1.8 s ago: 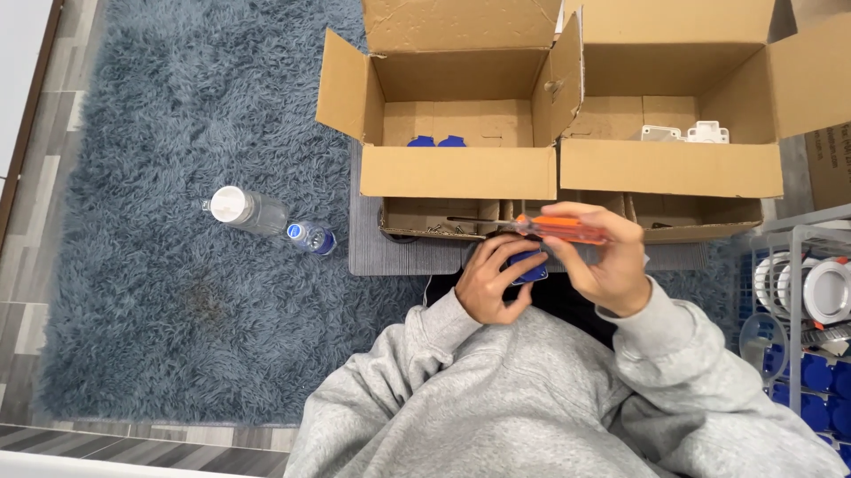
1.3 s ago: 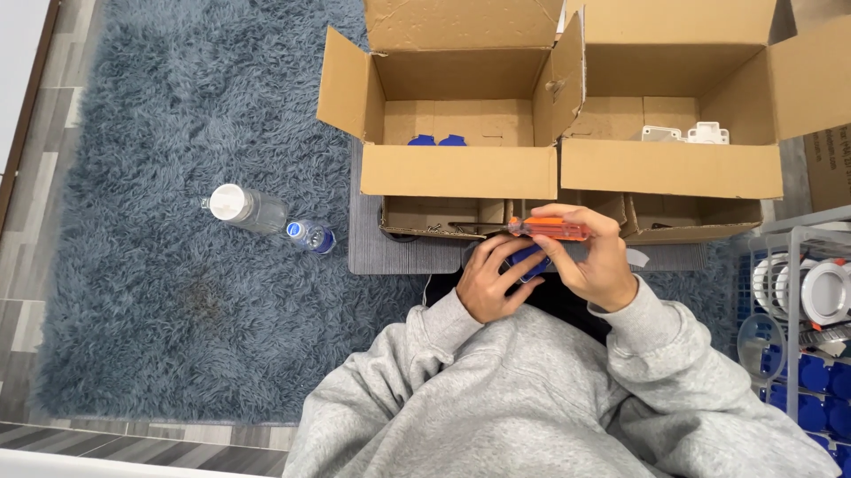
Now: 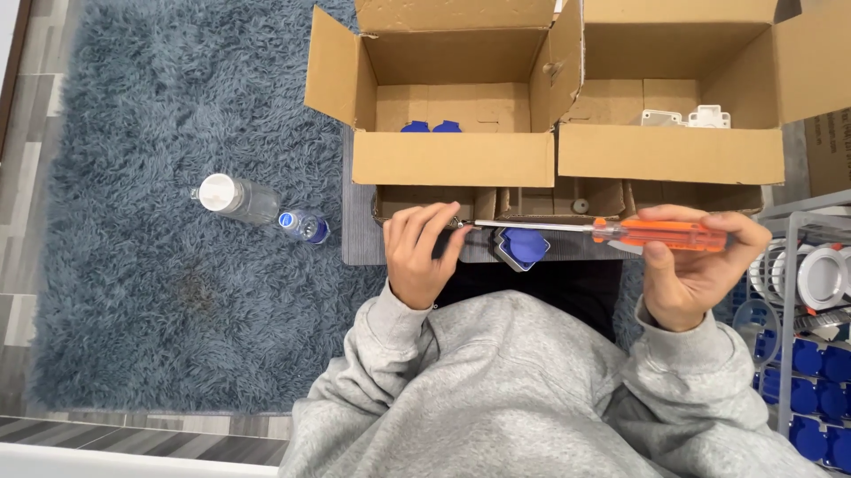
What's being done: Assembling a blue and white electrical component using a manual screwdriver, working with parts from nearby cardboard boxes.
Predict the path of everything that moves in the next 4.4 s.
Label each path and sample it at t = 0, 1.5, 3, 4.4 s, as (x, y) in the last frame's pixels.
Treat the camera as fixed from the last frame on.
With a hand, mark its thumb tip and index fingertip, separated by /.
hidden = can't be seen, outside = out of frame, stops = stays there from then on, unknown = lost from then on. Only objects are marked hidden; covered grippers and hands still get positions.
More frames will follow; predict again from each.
orange-handled screwdriver: (601, 231) (607, 231) (625, 254) (518, 232)
small metal screw: (460, 222) (471, 223) (486, 253) hidden
left hand: (467, 222)/(455, 208) (455, 217)/(466, 209) (491, 255)/(487, 246) (531, 245)/(529, 213)
right hand: (656, 241)/(711, 224) (662, 240)/(717, 226) (685, 266)/(748, 239) (512, 275)/(542, 247)

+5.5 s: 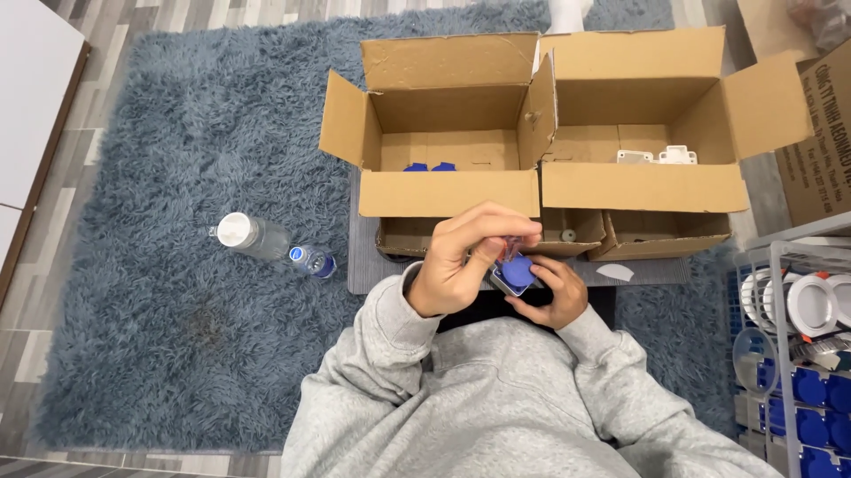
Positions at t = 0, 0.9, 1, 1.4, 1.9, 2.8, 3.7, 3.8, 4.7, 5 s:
left hand: (504, 237)/(539, 227) (515, 239)/(547, 224) (524, 244)/(549, 220) (516, 242)/(550, 229) (512, 238)/(548, 227) (520, 253)/(551, 235) (520, 245)/(554, 232) (525, 248)/(555, 233) (534, 252)/(553, 230) (550, 271)/(553, 231)

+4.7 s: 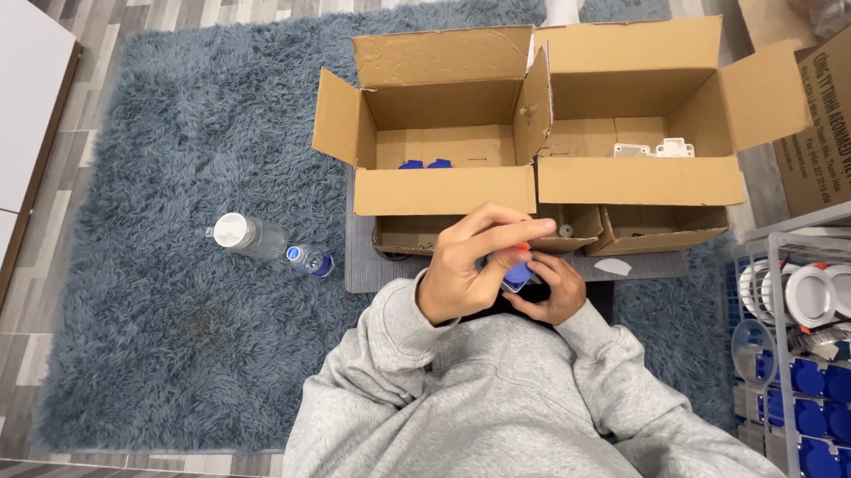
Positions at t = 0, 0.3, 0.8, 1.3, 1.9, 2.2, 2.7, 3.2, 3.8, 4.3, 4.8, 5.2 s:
left hand: (531, 249)/(550, 226) (547, 268)/(550, 227) (540, 257)/(546, 223) (544, 263)/(550, 230) (533, 256)/(549, 229) (540, 259)/(553, 231) (527, 248)/(555, 228) (523, 247)/(556, 232) (539, 266)/(542, 228) (533, 254)/(552, 228) (528, 251)/(556, 229) (523, 247)/(547, 230)

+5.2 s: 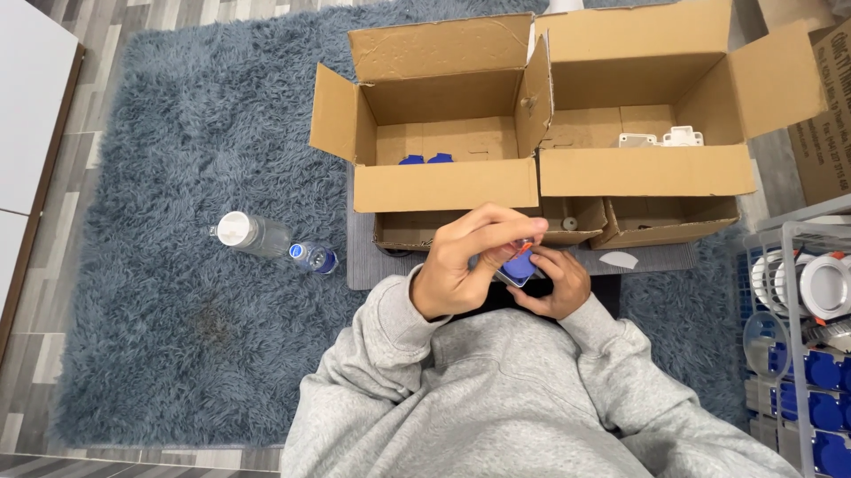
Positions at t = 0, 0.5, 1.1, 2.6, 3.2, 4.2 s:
orange-handled screwdriver: (521, 247) (522, 247) (524, 249) (514, 248) (518, 248) (377, 210)
left hand: (519, 243)/(544, 226) (516, 243)/(546, 227) (522, 249)/(546, 227) (533, 261)/(536, 216) (539, 256)/(540, 220) (388, 227)/(318, 211)

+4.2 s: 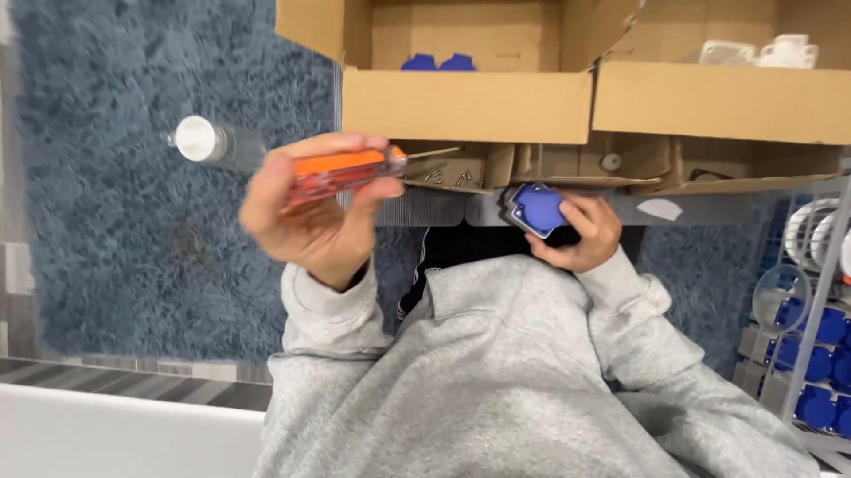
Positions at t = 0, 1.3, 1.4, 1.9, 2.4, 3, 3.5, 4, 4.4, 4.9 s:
orange-handled screwdriver: (379, 163) (408, 131) (405, 132) (399, 258) (450, 342) (447, 329) (453, 300) (448, 283) (455, 282) (458, 290)
blue and white electrical socket: (535, 210) (540, 229) (539, 221) (532, 205) stops
small metal screw: hidden hidden hidden (507, 177) (521, 270) (522, 263) (517, 258) (522, 260) (525, 260) (519, 273)
left hand: (394, 182)/(283, 172) (422, 160)/(353, 136) (417, 165)/(345, 148) (406, 306)/(286, 322) (455, 354)/(365, 380) (459, 344)/(368, 341) (456, 319)/(368, 297) (448, 308)/(361, 289) (456, 309)/(368, 286) (462, 311)/(386, 278)
right hand: (527, 235)/(563, 205) (538, 250)/(570, 230) (535, 244)/(568, 221) (543, 242)/(563, 213) (518, 277)/(517, 261) (533, 261)/(527, 252) (525, 263)/(525, 251) (526, 267)/(529, 256) (529, 265)/(534, 258) (518, 278)/(525, 275)

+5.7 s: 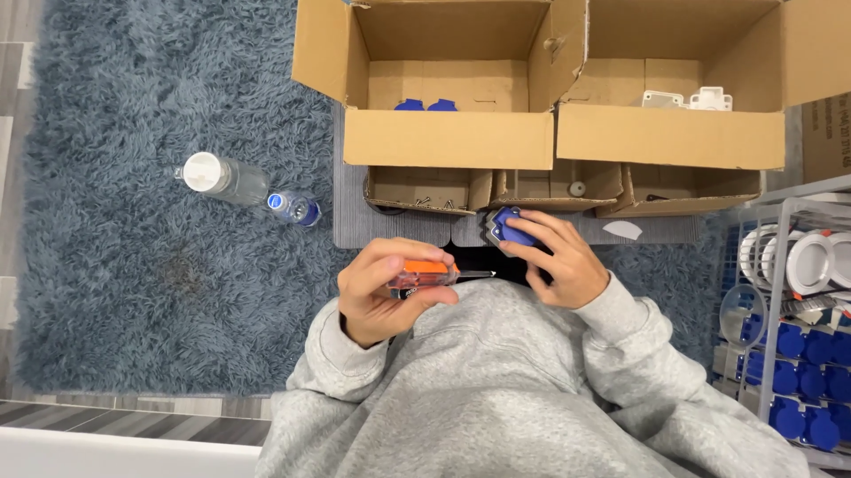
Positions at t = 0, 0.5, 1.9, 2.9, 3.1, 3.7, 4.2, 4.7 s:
orange-handled screwdriver: (441, 274) (459, 248) (510, 272) (499, 260) (496, 257) (502, 262) stops
small metal screw: (492, 274) (498, 250) hidden hidden hidden hidden hidden hidden
left hand: (455, 296)/(403, 258) (477, 269)/(439, 228) (526, 289)/(554, 252) (518, 278)/(528, 237) (494, 253)/(530, 230) (503, 260)/(531, 245) stops
right hand: (528, 254)/(504, 246) (502, 260)/(522, 234) (508, 272)/(528, 232) (501, 260)/(525, 230) stops

